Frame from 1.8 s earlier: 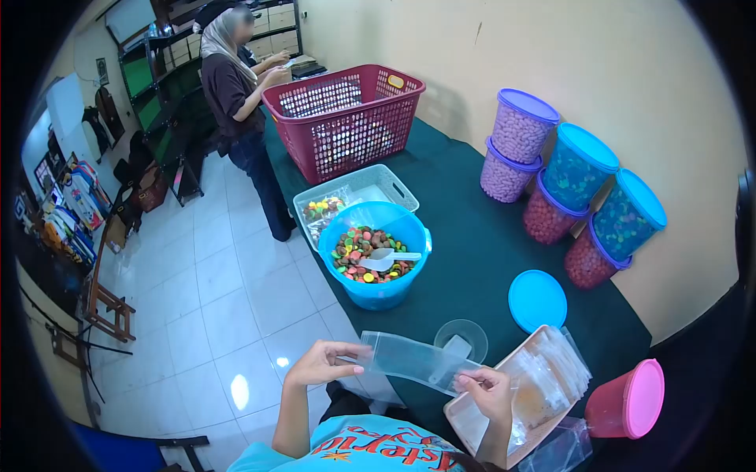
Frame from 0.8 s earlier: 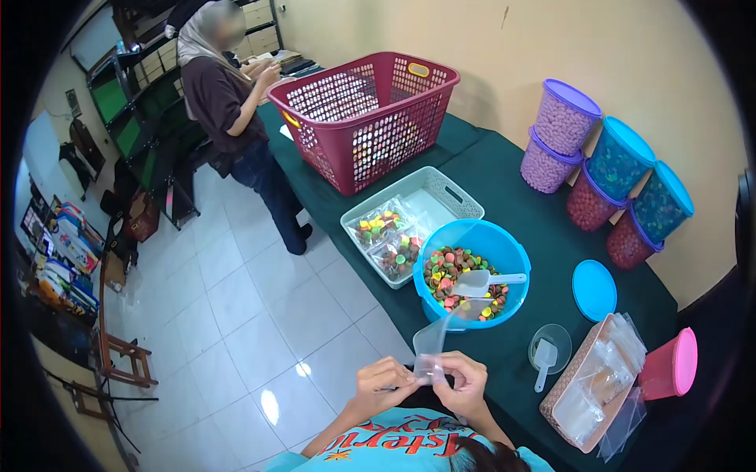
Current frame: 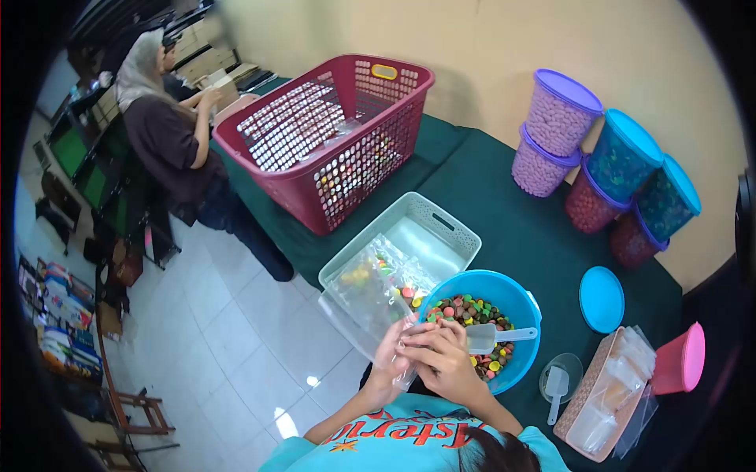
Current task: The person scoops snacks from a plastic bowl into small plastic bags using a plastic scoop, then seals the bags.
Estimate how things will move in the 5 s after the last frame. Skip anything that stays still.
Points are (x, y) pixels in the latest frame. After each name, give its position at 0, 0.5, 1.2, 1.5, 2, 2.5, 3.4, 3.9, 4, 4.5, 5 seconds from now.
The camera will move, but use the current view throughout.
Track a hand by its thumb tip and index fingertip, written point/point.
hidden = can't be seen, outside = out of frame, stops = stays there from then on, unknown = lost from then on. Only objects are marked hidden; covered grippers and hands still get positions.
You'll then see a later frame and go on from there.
clear plastic zip bag: (369, 309) (410, 243) (431, 234) (421, 235) (424, 245) (418, 269) (439, 259) (467, 270) (445, 254) (444, 289) (462, 330)
large translucent plastic scoop: (493, 337) (490, 338) (479, 362) (458, 354) (472, 350) (457, 327) (447, 301) (464, 299) (452, 293) (446, 305) (461, 336)
left hand: (403, 361)/(415, 315) (411, 272)/(437, 276) (413, 224)/(459, 258) (403, 231)/(454, 254) (411, 257)/(462, 260) (451, 302)/(459, 282) (455, 303)/(472, 292) (473, 317)/(491, 315) (467, 302)/(486, 295) (463, 323)/(486, 295) (421, 277)/(411, 299)
right hand: (415, 362)/(402, 353) (471, 340)/(468, 317) (474, 375)/(484, 368) (434, 365)/(469, 350) (459, 368)/(498, 338) (455, 355)/(486, 318) (452, 339)/(467, 310) (475, 329)/(491, 321) (487, 336)/(502, 328) (487, 355)/(478, 356) (521, 364)/(513, 368)

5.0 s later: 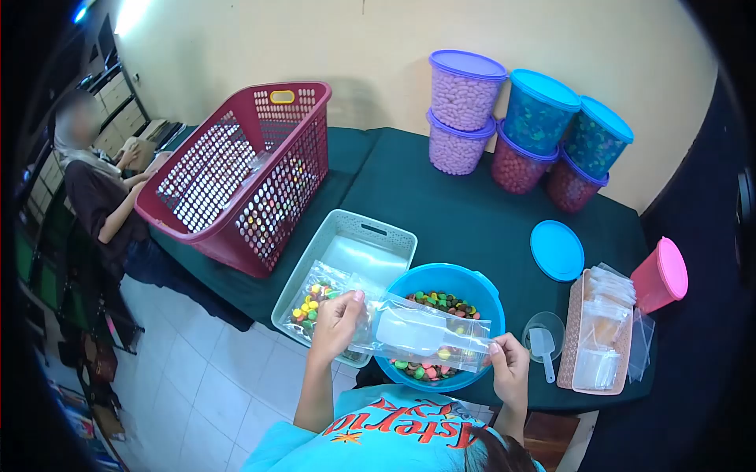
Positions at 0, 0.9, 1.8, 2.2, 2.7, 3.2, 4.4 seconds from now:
clear plastic zip bag: (419, 333) (441, 336) (434, 330) (437, 344) (435, 351) (383, 331) (365, 350)
large translucent plastic scoop: (425, 334) (447, 336) (433, 334) (438, 347) (440, 356) (510, 348) (449, 305)
left hand: (361, 294)/(360, 318) (382, 317)/(384, 300) (394, 303)/(402, 278) (424, 388)/(454, 322) (434, 384)/(449, 322) (387, 357)/(372, 313) (354, 388)/(372, 325)
right hand: (491, 344)/(485, 350) (509, 332)/(503, 345) (492, 357)/(481, 368) (483, 365)/(474, 377) (475, 369)/(478, 379) (578, 365)/(569, 375) (464, 328)/(463, 311)

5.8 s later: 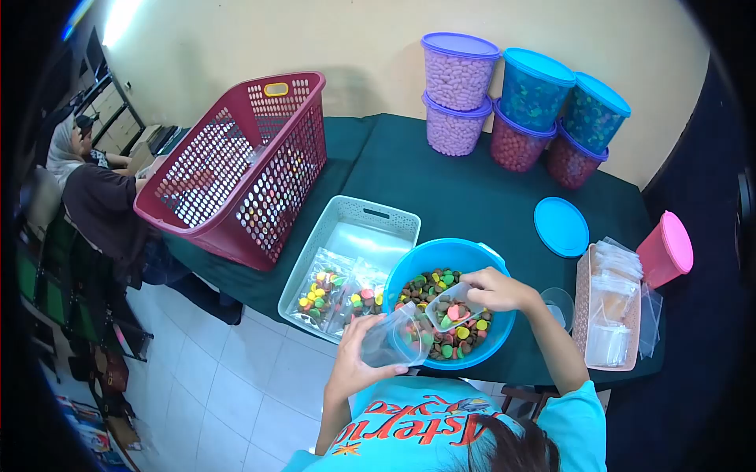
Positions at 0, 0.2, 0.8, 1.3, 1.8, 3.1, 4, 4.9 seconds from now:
clear plastic zip bag: (396, 339) (404, 329) (410, 317) (377, 327) (375, 327) (413, 331) (408, 310) (438, 298)
large translucent plastic scoop: (456, 307) (465, 288) (436, 287) (456, 274) (428, 298) (436, 300) (464, 290) (464, 290)
left hand: (406, 371)/(384, 319) (417, 357)/(387, 315) (424, 345)/(389, 302) (373, 362)/(375, 303) (366, 354)/(383, 303) (427, 357)/(390, 320) (425, 338)/(388, 290) (425, 332)/(424, 297)
right hand: (472, 295)/(466, 295) (485, 275)/(482, 275) (463, 287)/(473, 288) (474, 281)/(472, 265) (445, 292)/(437, 285) (463, 301)/(473, 290) (442, 346)/(442, 293) (437, 317)/(447, 282)

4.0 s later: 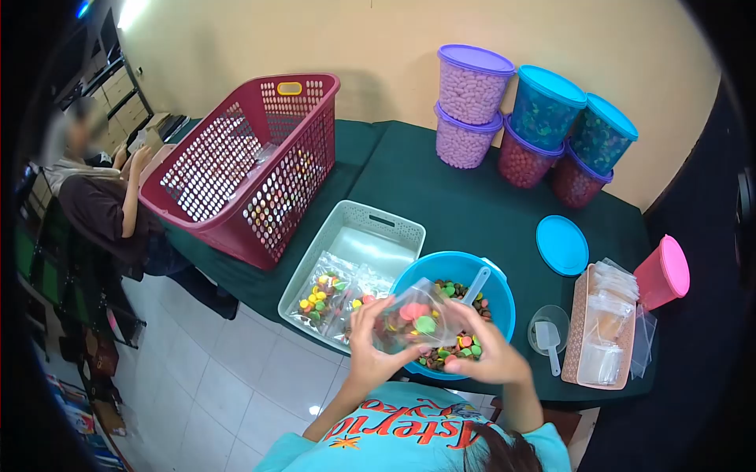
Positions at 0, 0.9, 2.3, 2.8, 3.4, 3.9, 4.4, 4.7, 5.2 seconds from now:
clear plastic zip bag: (412, 320) (440, 313) (492, 344) (471, 356) (448, 354) (437, 355) (441, 358) (450, 374) (461, 399)
left hand: (426, 348)/(394, 300) (428, 343)/(428, 308) (453, 350)/(446, 324) (467, 346)/(471, 328) (437, 336)/(439, 333) (442, 322)/(443, 317) (455, 336)/(458, 326) (452, 356)/(452, 350) (432, 401)/(430, 398)
right hand: (444, 357)/(447, 306) (440, 328)/(451, 295) (508, 371)/(506, 326) (511, 341)/(499, 324) (488, 330)/(481, 331) (459, 323)/(456, 321) (455, 327)/(457, 319) (464, 353)/(468, 349) (481, 382)/(488, 378)

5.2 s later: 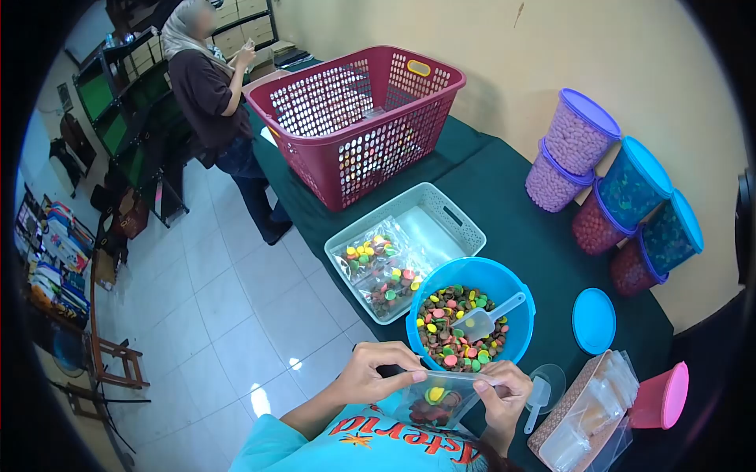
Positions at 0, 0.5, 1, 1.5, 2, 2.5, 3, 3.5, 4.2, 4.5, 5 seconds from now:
clear plastic zip bag: (439, 399) (396, 345) (368, 247) (371, 244) (374, 236) (374, 243) (370, 251) stops
left hand: (420, 376)/(420, 372) (371, 302)/(373, 308) (354, 234)/(360, 216) (356, 241)/(369, 221) (381, 246)/(399, 221) (387, 256)/(402, 241) (416, 222)/(423, 215) (417, 235)/(404, 241) (351, 263)/(356, 260) (379, 367)/(386, 364) outside
right hand: (471, 383)/(479, 382) (402, 369)/(410, 342) (376, 257)/(394, 248) (356, 260)/(397, 250) (403, 257)/(419, 250) (392, 262)/(414, 255) (425, 240)/(429, 247) (423, 241)/(427, 253) (376, 278)/(383, 274) (382, 367)/(391, 357) outside

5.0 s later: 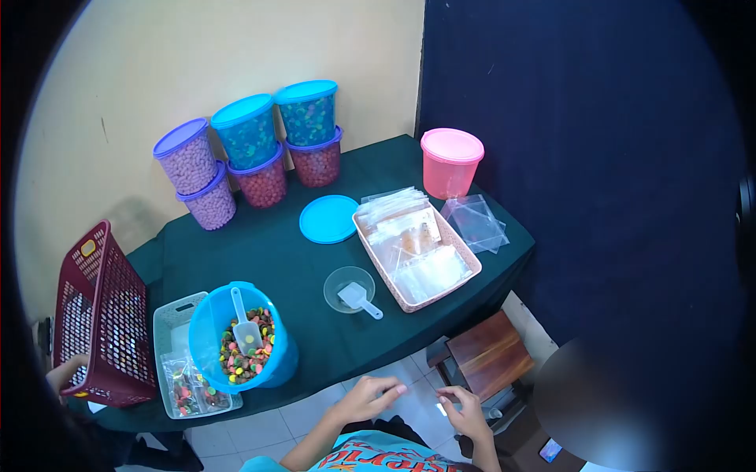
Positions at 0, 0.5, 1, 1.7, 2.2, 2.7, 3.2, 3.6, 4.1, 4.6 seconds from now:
clear plastic zip bag: hidden hidden (426, 267) (428, 218) (335, 353) (269, 437) (215, 402) (203, 385) (186, 342) (183, 349)
left hand: (406, 394)/(408, 382) (425, 313)/(417, 292) (428, 310)/(420, 301) (382, 282)/(377, 273) (312, 387)/(316, 329) (255, 461)/(250, 408) (188, 424)/(216, 379) (213, 405)/(199, 366) (168, 367)/(163, 360) (163, 359)/(160, 350)
right hand: (441, 400)/(441, 393) (467, 319)/(464, 312) (428, 283)/(417, 257) (429, 201)/(431, 199) (338, 337)/(330, 331) (273, 425)/(248, 423) (223, 402)/(214, 401) (212, 383)/(200, 380) (212, 335)/(211, 331) (211, 354)/(207, 355)

